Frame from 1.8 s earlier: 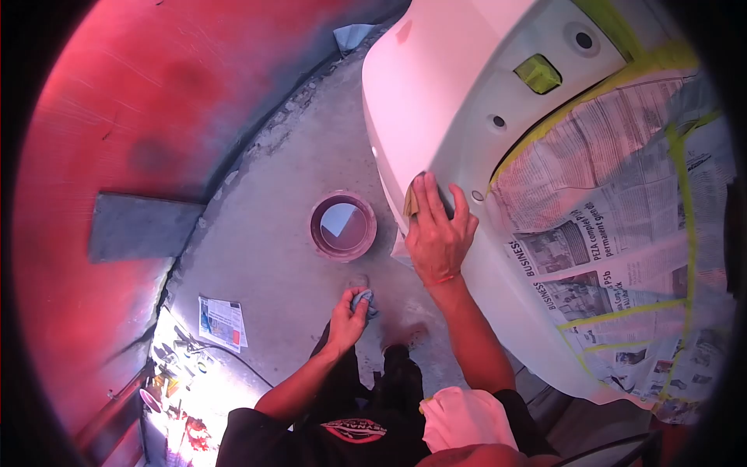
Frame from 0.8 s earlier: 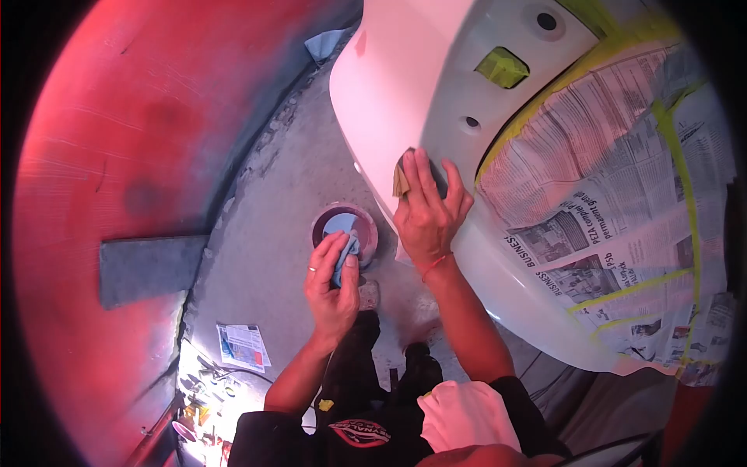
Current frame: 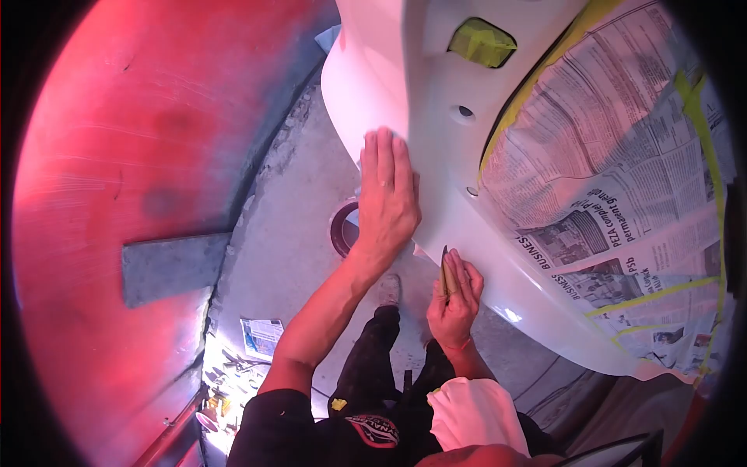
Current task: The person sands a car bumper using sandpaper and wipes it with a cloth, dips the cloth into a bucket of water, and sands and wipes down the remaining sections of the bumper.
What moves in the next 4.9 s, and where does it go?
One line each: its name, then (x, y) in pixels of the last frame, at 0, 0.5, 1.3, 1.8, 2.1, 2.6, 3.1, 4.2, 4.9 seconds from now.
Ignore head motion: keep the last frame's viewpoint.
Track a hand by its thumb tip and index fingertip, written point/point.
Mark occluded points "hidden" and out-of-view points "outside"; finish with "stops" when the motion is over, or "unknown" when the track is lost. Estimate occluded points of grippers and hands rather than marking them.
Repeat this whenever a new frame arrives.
folded sandpaper: (447, 272) (468, 259) (397, 185) (411, 113) (407, 189) (392, 122) (373, 273) hidden hidden
blue cloth: (366, 102) (404, 89) (374, 343) (377, 339) (363, 345) (356, 298) (350, 256) hidden (369, 222)
left hand: (408, 175)/(397, 138) (416, 131)/(443, 95) (356, 326)/(364, 330) (371, 319)/(374, 323) (361, 325)/(360, 328) (374, 323)/(364, 320) (349, 256)/(345, 245) (362, 215)/(363, 210) (365, 217)/(381, 225)
right hand: (439, 279)/(447, 256) (461, 265)/(468, 243) (392, 199)/(407, 167) (394, 138)/(419, 98) (401, 212)/(416, 173) (401, 137)/(401, 91) (371, 280)/(376, 267) (361, 247)/(359, 242) (370, 229)/(374, 221)

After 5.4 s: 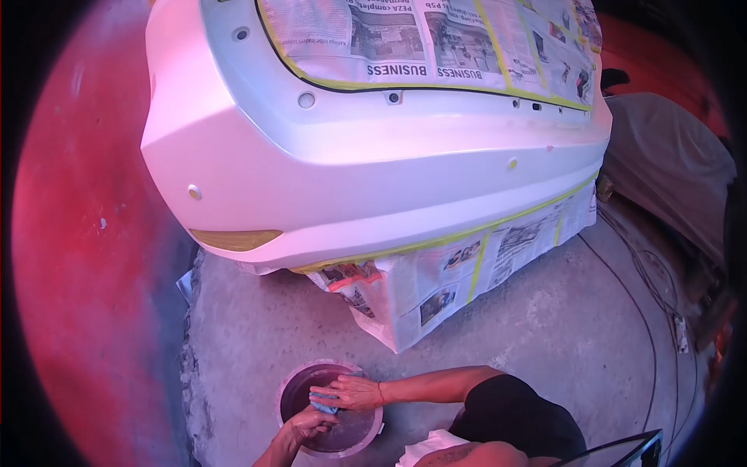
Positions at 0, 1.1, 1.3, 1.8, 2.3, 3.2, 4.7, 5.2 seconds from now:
blue cloth: (324, 402) (331, 414) (322, 399) (293, 412) (374, 422) (445, 138) (461, 90) (326, 111)
left hand: (338, 416)/(335, 411) (333, 421)/(323, 412) (330, 408)/(322, 395) (275, 394)/(288, 402) (345, 409)/(375, 407) (454, 130)/(417, 118) (449, 69)/(444, 62) (371, 120)/(319, 111)
right hand: (340, 404)/(312, 397) (344, 421)/(343, 418) (335, 412)/(329, 403) (308, 397)/(303, 386) (365, 429)/(382, 433) (534, 372)/(526, 365) (531, 317)/(530, 321) (539, 314)/(538, 318)

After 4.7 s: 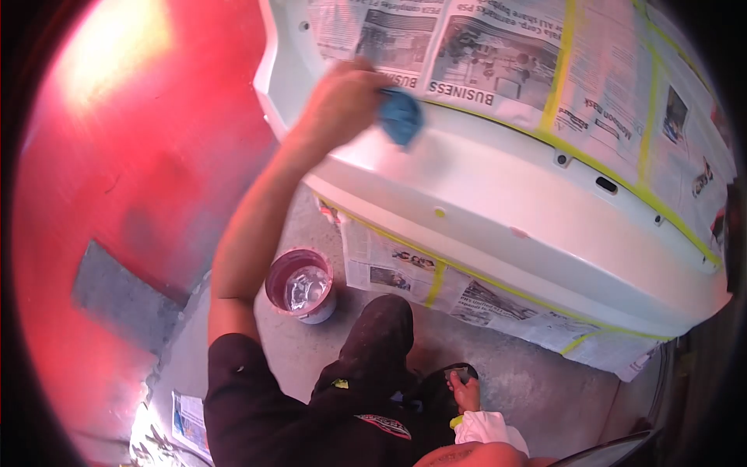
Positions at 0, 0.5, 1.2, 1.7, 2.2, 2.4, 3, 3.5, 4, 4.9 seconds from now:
folded sandpaper: (458, 376) (458, 380) (456, 384) (460, 376) (458, 371) (458, 369) (474, 394) (454, 397) (501, 363) (616, 414)
blue cloth: (399, 116) (307, 109) (663, 270) (457, 203) (445, 238) (442, 249) (609, 310) (372, 174) (561, 244) (694, 309)
left hand: (376, 95)/(391, 84) (340, 120)/(325, 101) (670, 320)/(674, 272) (464, 245)/(484, 197) unknown

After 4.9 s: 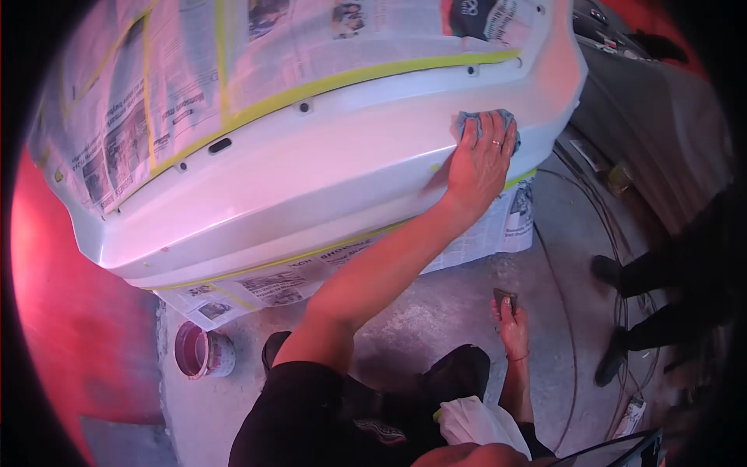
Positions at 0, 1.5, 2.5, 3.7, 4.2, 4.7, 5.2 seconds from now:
folded sandpaper: (504, 301) (604, 207) (460, 180) (456, 176) (585, 189) (606, 191) (600, 185)
blue cloth: (487, 128) (548, 159) hidden (483, 297) (457, 233) (512, 156) (383, 195)
left hand: (500, 153)/(507, 122) (551, 184)/(561, 166) (462, 296)/(470, 295) (469, 300)/(474, 296) (437, 255)/(449, 237) (511, 166)/(513, 137) (393, 190)/(366, 178)
right hand: (504, 298)/(493, 303) (576, 198)/(582, 190) (447, 172)/(453, 164) (443, 169)/(448, 162) (583, 172)/(590, 168) (614, 179)/(616, 175) (606, 179)/(607, 164)

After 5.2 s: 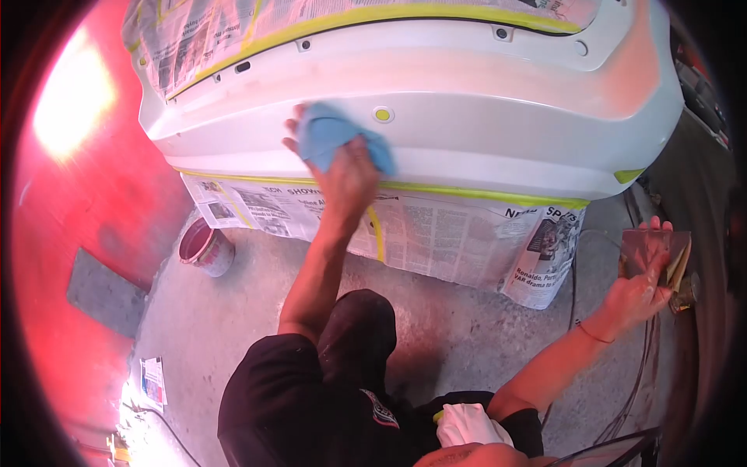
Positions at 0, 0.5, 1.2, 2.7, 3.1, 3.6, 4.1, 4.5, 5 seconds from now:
folded sandpaper: (655, 257) (679, 310) (644, 327) (651, 253) (642, 285) (621, 278) (617, 256) (616, 275) (637, 231)
blue cloth: (338, 140) (432, 164) (552, 153) (665, 106) (680, 99) hidden (674, 75) (680, 110) (692, 177)
left hand: (354, 139)/(325, 116) (427, 178)/(446, 149) (555, 167)/(570, 127) (659, 117)/(669, 82) (677, 105)/(678, 63) unknown
right hand: (666, 249)/(676, 231) (691, 295)/(707, 281) (641, 325)/(645, 316) (658, 247)/(648, 249) (645, 277)/(639, 290) (623, 273)/(619, 287) (621, 253)/(614, 265) (620, 266)/(612, 272) (638, 234)/(634, 227)

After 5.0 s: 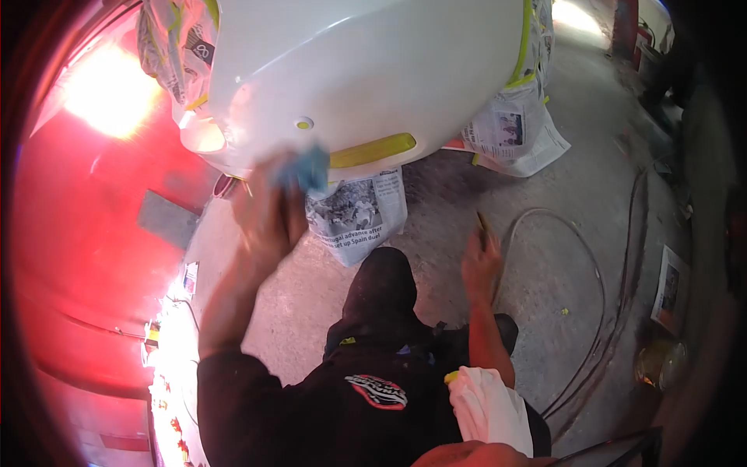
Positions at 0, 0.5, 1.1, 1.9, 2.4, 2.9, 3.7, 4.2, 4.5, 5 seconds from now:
folded sandpaper: (483, 229) (424, 166) (423, 142) (421, 132) (432, 149) (433, 147) (422, 149) (478, 203) (522, 246) (430, 156)
blue cloth: (303, 170) (366, 290) (374, 306) (374, 307) (377, 303) (377, 299) (375, 298) (374, 89) (417, 146) (379, 287)
left hand: (306, 174)/(308, 154) (354, 295)/(359, 288) (362, 307)/(366, 300) (364, 305)/(367, 299) (367, 303)/(369, 296) (368, 300)/(369, 293) (367, 300)/(368, 292) (357, 132)/(363, 95) (454, 156)/(470, 131) (368, 298)/(379, 285)
right hand: (475, 233)/(481, 222) (420, 175)/(423, 151) (415, 158)/(413, 131) (414, 153)/(412, 123) (424, 157)/(423, 128) (425, 157)/(417, 131) (412, 156)/(414, 127) (463, 205)/(478, 186) (509, 239)/(529, 227) (420, 163)/(428, 140)

